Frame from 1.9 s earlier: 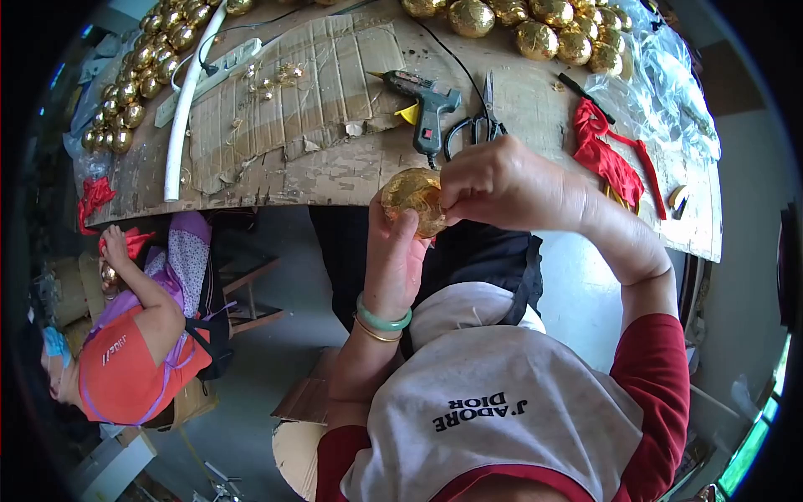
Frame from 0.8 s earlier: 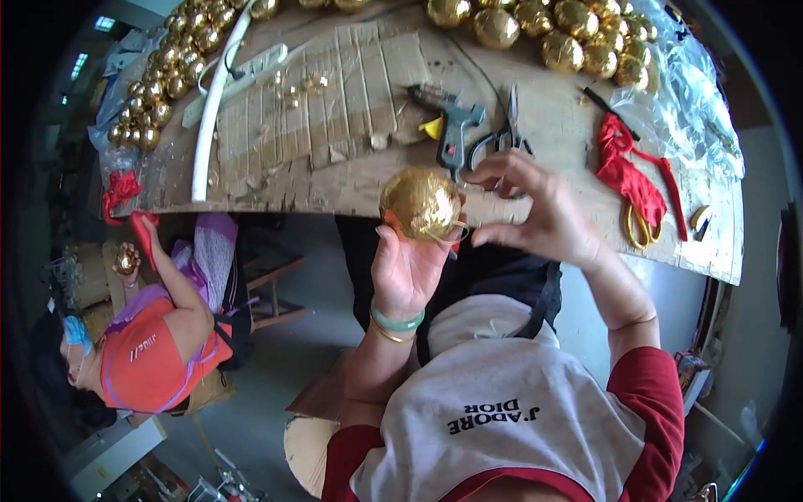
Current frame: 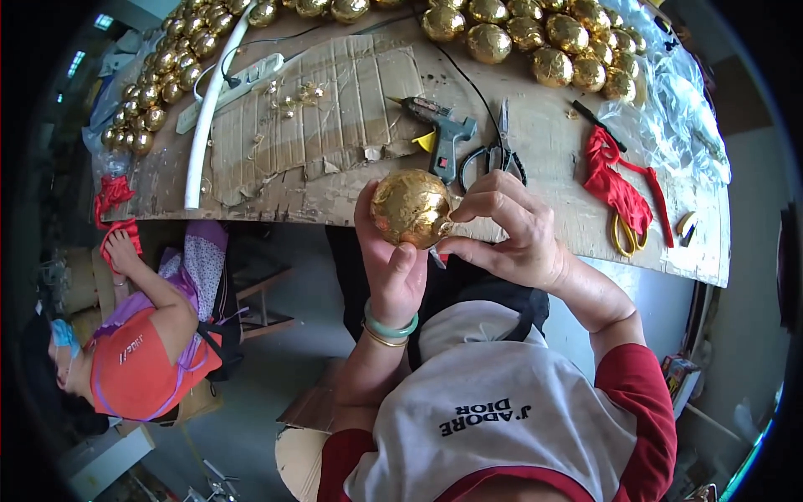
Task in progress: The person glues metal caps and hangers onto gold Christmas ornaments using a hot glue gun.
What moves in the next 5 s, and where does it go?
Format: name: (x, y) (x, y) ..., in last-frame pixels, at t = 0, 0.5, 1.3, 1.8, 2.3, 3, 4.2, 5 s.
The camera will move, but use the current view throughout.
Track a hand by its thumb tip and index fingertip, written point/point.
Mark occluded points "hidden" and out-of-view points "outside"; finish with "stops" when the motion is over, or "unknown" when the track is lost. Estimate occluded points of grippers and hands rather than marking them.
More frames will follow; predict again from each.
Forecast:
gold foil ball ornament: (412, 208) (413, 216) (418, 213) (420, 212) (418, 218) (473, 106) hidden hidden
gold cap with hanger loop: (444, 227) (446, 236) (447, 227) (443, 213) (434, 213) hidden hidden hidden
left hand: (406, 243)/(373, 177) (407, 255)/(374, 184) (412, 246)/(386, 186) (403, 235)/(398, 184) (398, 229)/(400, 192) (368, 242)/(389, 204) (411, 276)/(408, 261) (221, 55)/(213, 44)
right hand: (446, 251)/(462, 214) (443, 250)/(460, 227) (452, 249)/(463, 209) (455, 225)/(455, 208) (449, 221)/(449, 204) (465, 140)/(465, 66) (539, 202)/(540, 184) (549, 223)/(552, 205)

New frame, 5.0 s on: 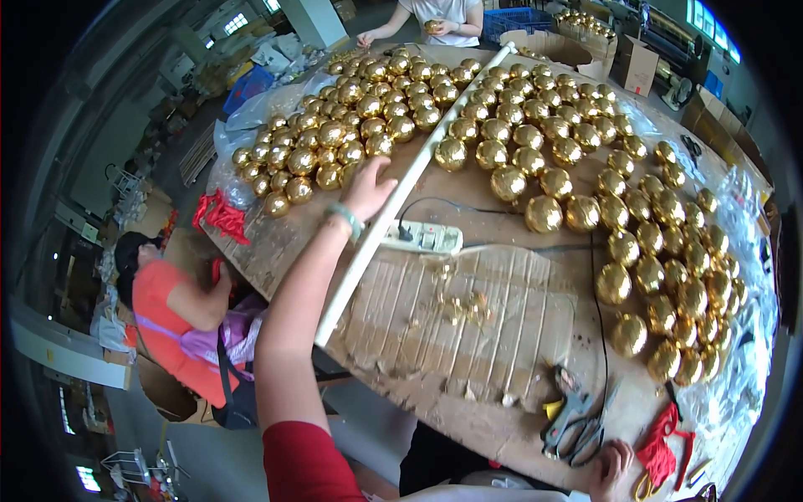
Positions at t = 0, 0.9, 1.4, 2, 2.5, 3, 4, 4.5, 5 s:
gold foil ball ornament: (356, 176) (419, 357) (477, 465) (479, 448) (494, 446) (500, 443) (492, 453) (470, 469) (473, 479)
teal hot glue gun: (570, 399) (570, 399) (569, 399) (567, 428) (553, 499) (556, 501) (572, 475) (568, 429) (572, 450)
left hand: (394, 185)/(389, 164) (430, 376)/(406, 323) (484, 472)/(471, 444) (487, 449)/(472, 425) (493, 443)/(492, 423) (493, 442)/(499, 421) (495, 451)/(485, 427) (479, 469)/(465, 448) (481, 480)/(469, 458)
right hand: (598, 464)/(607, 452) (600, 448)/(609, 435) (539, 411)/(569, 404) (558, 431)/(574, 415) (536, 493)/(546, 479) (534, 493)/(552, 481) (555, 462)/(552, 445) (582, 411)/(562, 411) (467, 377)/(471, 365)

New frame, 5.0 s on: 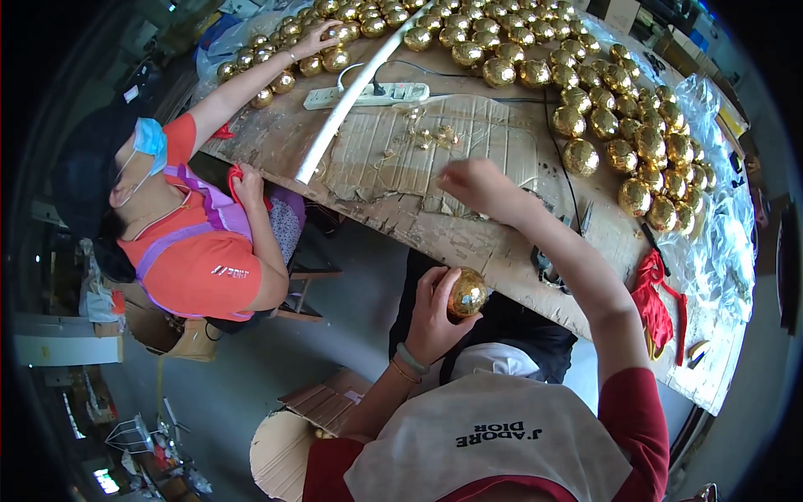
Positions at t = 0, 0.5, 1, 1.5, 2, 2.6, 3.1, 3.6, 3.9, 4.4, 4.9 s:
gold foil ball ornament: (464, 292) (415, 304) (483, 269) (477, 243) (466, 171) stops
gold cap with hanger loop: hidden hidden (532, 238) (537, 251) (543, 266) (542, 259) (538, 268) (535, 269) (535, 271) (536, 269) (535, 232)
left hand: (473, 315)/(457, 270) (428, 321)/(397, 285) (485, 312)/(465, 227) (480, 279)/(465, 205) (483, 184)/(454, 154) (464, 196)/(424, 161) (519, 273)/(531, 251) (530, 272)/(526, 267) (528, 269)/(527, 267) (527, 267)/(528, 265) (481, 179)/(450, 160)
right hand: (445, 187)/(448, 181) (393, 168)/(393, 160) (536, 247)/(533, 232) (544, 254)/(539, 242) (548, 271)/(546, 257) (546, 262)/(551, 254) (544, 266)/(539, 261) (543, 272)/(542, 265) (544, 280)/(546, 267) (546, 275)/(546, 264) (545, 239)/(546, 233)

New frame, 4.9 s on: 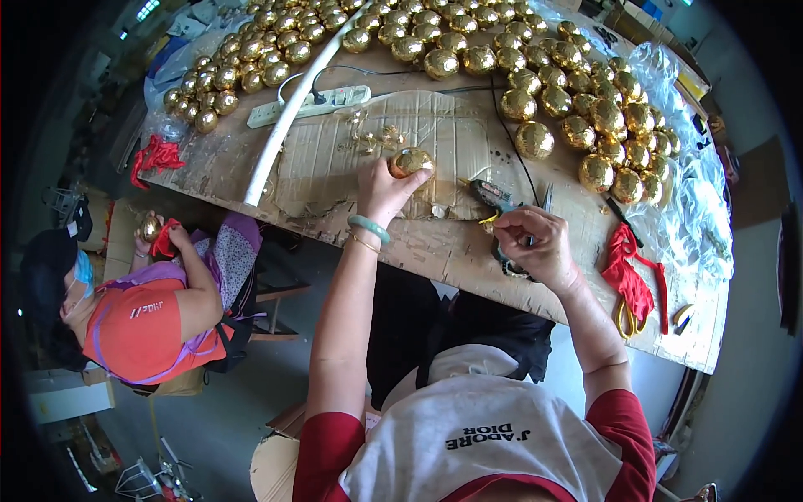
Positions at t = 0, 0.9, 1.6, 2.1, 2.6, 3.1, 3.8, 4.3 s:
gold foil ball ornament: (412, 167) (452, 230) (451, 236) (458, 246) (452, 245) (447, 244) (450, 255) (478, 201)
gold cap with hanger loop: (491, 226) (479, 237) (473, 243) (481, 255) (482, 261) (457, 251) (464, 250) hidden
left hand: (430, 177)/(395, 161) (466, 251)/(439, 204) (463, 256)/(440, 209) (469, 265)/(450, 219) unknown
right hand: (502, 231)/(502, 225) (492, 246)/(491, 234) (487, 256)/(485, 242) (485, 264)/(495, 256) (478, 274)/(494, 255) (527, 240)/(512, 220) (462, 262)/(474, 241) (471, 223)/(473, 170)

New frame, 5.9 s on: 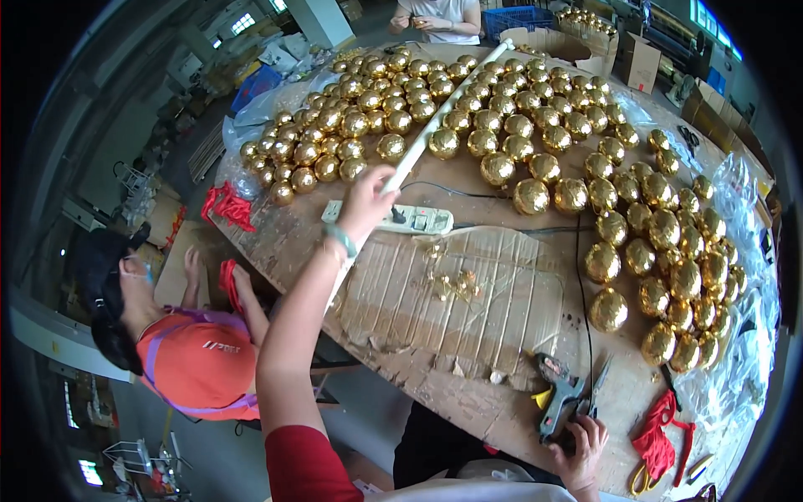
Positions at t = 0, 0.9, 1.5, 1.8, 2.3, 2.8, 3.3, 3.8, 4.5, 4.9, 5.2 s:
gold foil ball ornament: (381, 179) (406, 191) (451, 409) (451, 428) (446, 424) (469, 424) (487, 426) (484, 425) (462, 418) (452, 428) (450, 426)
teal hot glue gun: (561, 385) (561, 385) (561, 385) (554, 386) (551, 425) (531, 474) (544, 477) (543, 472) (564, 400) (563, 374) (558, 371)
left hand: (394, 193)/(393, 173) (389, 196)/(399, 168) (433, 430)/(442, 377) (434, 448)/(441, 397) (431, 443)/(437, 393) (457, 445)/(457, 390) (475, 446)/(478, 392) (471, 446)/(474, 392) (449, 438)/(455, 386) (439, 443)/(445, 401) (436, 443)/(443, 398)
right hand: (551, 446)/(571, 425) (558, 446)/(570, 431) (534, 405)/(564, 394) (537, 396)/(565, 394) (539, 429)/(553, 409) (522, 476)/(531, 464) (529, 478)/(546, 462) (532, 477)/(546, 463) (565, 409)/(558, 400) (576, 388)/(562, 393) (557, 393)/(561, 389)

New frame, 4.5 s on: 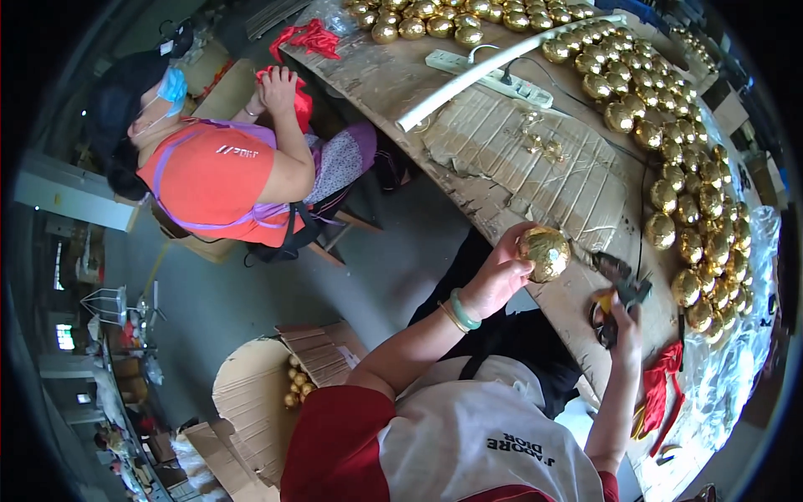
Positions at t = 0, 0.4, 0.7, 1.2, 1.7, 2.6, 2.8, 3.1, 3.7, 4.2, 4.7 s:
gold foil ball ornament: (542, 254) (520, 270) (519, 266) (497, 264) (519, 274) (551, 282) (546, 292) (548, 287) (553, 289) (565, 291) (562, 291)
teal hot glue gun: (622, 279) (618, 264) stops
gold cap with hanger loop: hidden hidden hidden hidden (590, 151) (584, 287) (578, 298) (573, 302) (575, 307) (597, 304) (590, 305)
left hand: (530, 267)/(538, 224) (508, 279)/(516, 244) (507, 277)/(516, 240) (485, 277)/(492, 239) (505, 284)/(513, 246) (523, 272)/(566, 265) (517, 278)/(561, 263) (515, 273)/(566, 272) (526, 277)/(570, 275) (555, 299)/(564, 257) (554, 304)/(562, 259)
right hand: (616, 294)/(608, 287) (621, 286)/(607, 289) (621, 266)/(622, 268) (556, 158)/(553, 154) (591, 158)/(588, 155) (589, 295)/(590, 281) (583, 306)/(583, 291) (578, 310)/(583, 299) (580, 315)/(585, 306) (608, 316)/(612, 308) (595, 319)/(602, 305)

